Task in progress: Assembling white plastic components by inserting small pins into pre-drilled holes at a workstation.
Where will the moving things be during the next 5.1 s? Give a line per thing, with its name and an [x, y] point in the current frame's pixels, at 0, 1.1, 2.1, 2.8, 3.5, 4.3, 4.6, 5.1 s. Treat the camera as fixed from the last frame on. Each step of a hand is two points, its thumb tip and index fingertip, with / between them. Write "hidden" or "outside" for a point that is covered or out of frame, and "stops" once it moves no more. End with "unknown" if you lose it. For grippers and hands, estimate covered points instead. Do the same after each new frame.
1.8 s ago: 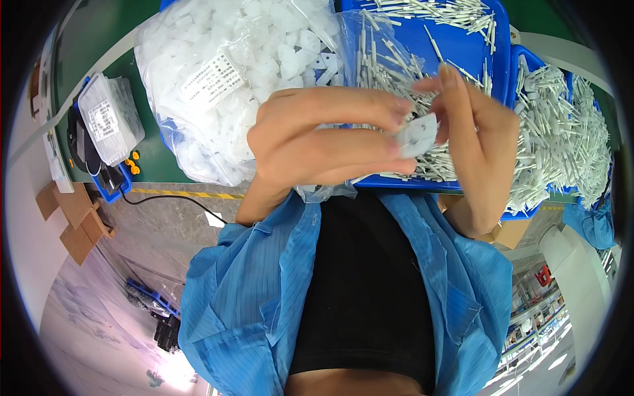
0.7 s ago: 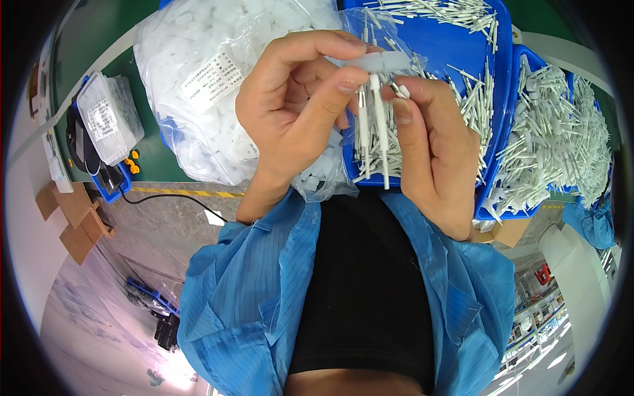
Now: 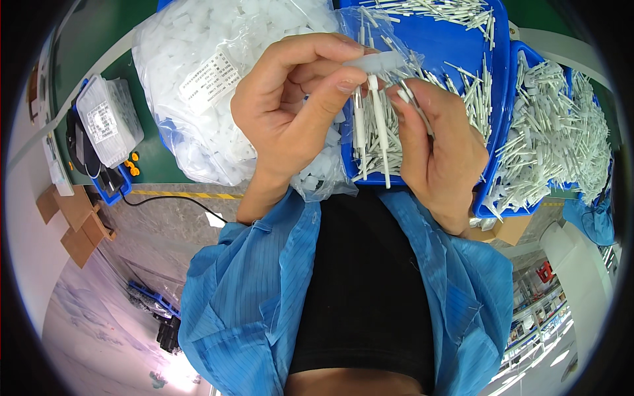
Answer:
white plastic holder with pins: [377, 63] [377, 65] [383, 82] [386, 98] [399, 102] [574, 190] hidden hidden
white pin with metal tip: [418, 111] [414, 114] [401, 96] hidden hidden hidden hidden hidden
left hand: [347, 74]/[345, 49] [355, 76]/[346, 47] [376, 98]/[368, 66] [392, 124]/[383, 70] [392, 120]/[383, 103] [305, 254]/[303, 183] [283, 276]/[279, 221] [278, 111]/[212, 52]
right hand: [386, 103]/[404, 88] [391, 106]/[400, 101] [382, 101]/[393, 91] [388, 113]/[391, 86] [396, 123]/[392, 88] [583, 196]/[571, 184] [586, 202]/[585, 183] [426, 78]/[427, 85]

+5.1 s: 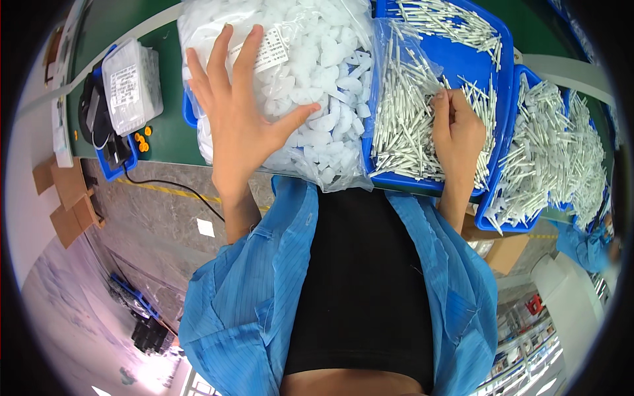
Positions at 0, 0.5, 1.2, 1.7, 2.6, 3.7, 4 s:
clear bag of white plastic pieces: [282, 79] [288, 72] [277, 71] [265, 21] [247, 38] [270, 41] [265, 46]
left hand: [310, 103]/[267, 33] [269, 65]/[231, 72] [199, 8]/[176, 45] outside [137, 59]/[140, 56] [156, 82]/[170, 76] [140, 67]/[150, 59]
right hand: [441, 94]/[440, 102] [436, 98]/[435, 99] [344, 4]/[376, 23] outside [389, 17]/[384, 22] [323, 78]/[331, 12] [323, 94]/[329, 19]

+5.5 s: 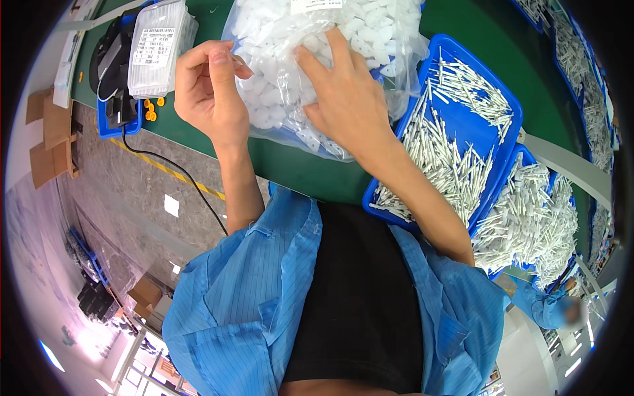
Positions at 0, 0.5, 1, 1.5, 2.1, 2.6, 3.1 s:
clear bag of white plastic pieces: [319, 59] [319, 59] [319, 59] [319, 59] [319, 59] [307, 74] [332, 49]
handful of white plastic pieces: hidden [321, 60] [503, 82] [450, 92] stops
left hand: [216, 50]/[224, 46] [186, 92]/[199, 84] [223, 96]/[236, 90] [405, 120]/[403, 102] [396, 78]/[377, 59] [405, 66]/[388, 76] [338, 60]/[318, 83]
right hand: [315, 98]/[303, 53] [323, 79]/[315, 47] [496, 71]/[509, 53] [471, 109]/[479, 91] [460, 129]/[457, 125] [430, 115]/[432, 96] [459, 146]/[462, 132]

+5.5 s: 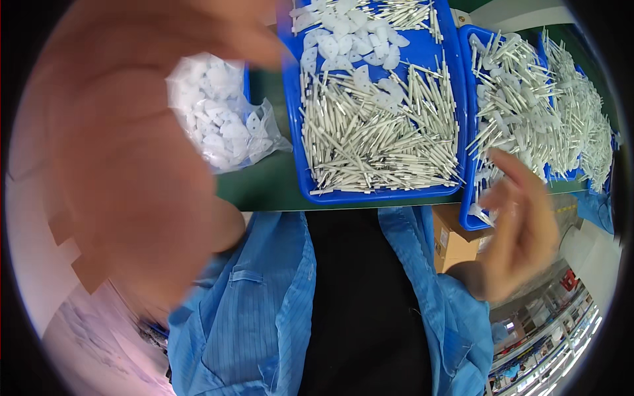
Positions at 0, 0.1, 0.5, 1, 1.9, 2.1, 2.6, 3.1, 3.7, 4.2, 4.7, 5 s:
white plastic piece with holes: hidden hidden [373, 84] [352, 71] [380, 69] [385, 73] [392, 80] [395, 90] [402, 120] [391, 104] [394, 98] [398, 101]
white pin with metal tip: hidden hidden [405, 86] [461, 129] [386, 104] [401, 95] [402, 99] [405, 103] [411, 136] hidden hidden hidden
left hand: [102, 99]/[108, 113] [356, 64]/[353, 52] [371, 94]/[368, 74] [362, 80]/[378, 50] [367, 78]/[368, 47] [371, 88]/[370, 56] [373, 99]/[370, 71] [384, 104]/[369, 74] [379, 131]/[372, 96] [390, 136]/[381, 95] [392, 122]/[384, 106] [395, 137]/[398, 126]
right hand: [517, 195]/[517, 164] [456, 130]/[451, 117] [417, 106]/[426, 103] [445, 123]/[472, 111] [390, 117]/[388, 97] [390, 110]/[395, 101] [392, 109]/[398, 103] [402, 106]/[396, 112] [384, 132]/[389, 120] [388, 136]/[390, 118] [395, 101]/[392, 119] [419, 89]/[396, 132]

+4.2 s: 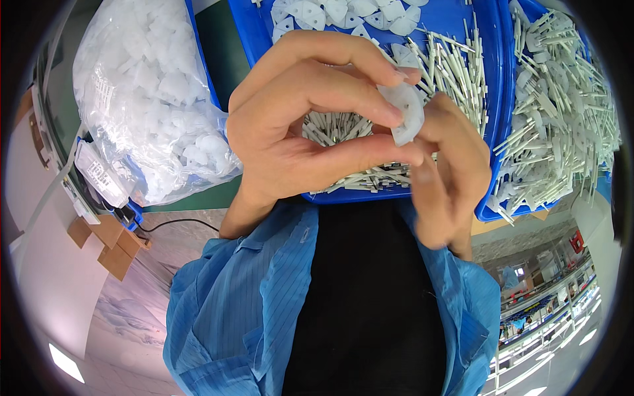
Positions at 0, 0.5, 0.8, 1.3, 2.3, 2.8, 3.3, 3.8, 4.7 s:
white plastic piece with holes: [403, 111] [408, 109] [414, 114] [401, 104] [413, 105] [413, 127] [425, 121] [416, 112] [396, 87]
white pin with metal tip: hidden hidden hidden [387, 167] [376, 177] [382, 180] [388, 173] [394, 167] [373, 141]
white pin with metal tip: hidden hidden hidden [438, 70] [428, 122] [423, 142] [423, 155] [422, 170] [386, 149]
white pin with metal tip: hidden hidden hidden hidden hidden hidden hidden [453, 50] [419, 112]
left hand: [400, 148]/[389, 107] [403, 138]/[392, 135] [407, 155]/[411, 168] [386, 150]/[385, 83] [391, 128]/[385, 83] [393, 161]/[390, 103] [397, 157]/[406, 120] [397, 145]/[392, 91] [365, 102]/[372, 58]
right hand: [398, 149]/[401, 126] [410, 123]/[404, 132] [448, 110]/[408, 153] [447, 84]/[456, 73] [419, 137]/[413, 135] [400, 141]/[413, 119] [416, 144]/[416, 130] [461, 64]/[469, 64] [412, 124]/[405, 129]

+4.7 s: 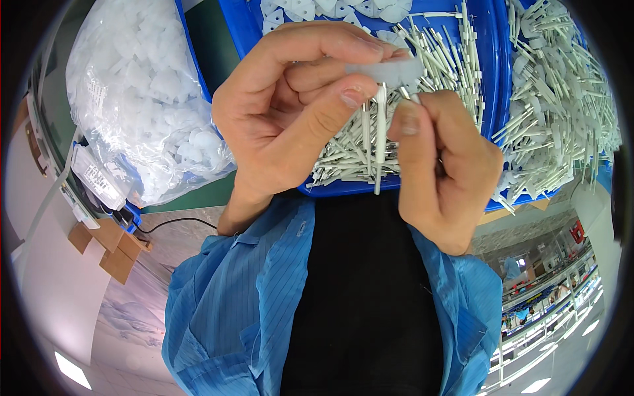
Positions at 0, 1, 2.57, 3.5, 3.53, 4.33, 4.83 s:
white plastic piece with holes: [388, 72] [405, 145] hidden hidden hidden hidden hidden
white plastic piece with holes: hidden hidden [394, 37] [401, 57] [401, 56] [416, 77] [417, 83]
white pin with metal tip: hidden hidden [470, 54] [413, 93] [414, 94] [434, 104] [441, 122]
left hand: [356, 89]/[363, 44] [399, 171]/[399, 90] [383, 40]/[396, 21] [375, 73]/[377, 38] [376, 75]/[377, 41] [381, 100]/[380, 75] [390, 101]/[385, 57]
right hand: [407, 111]/[400, 117] [385, 150]/[406, 116] [488, 71]/[485, 50] [397, 106]/[407, 99] [397, 109]/[408, 102] [437, 115]/[423, 131] [436, 116]/[420, 131]

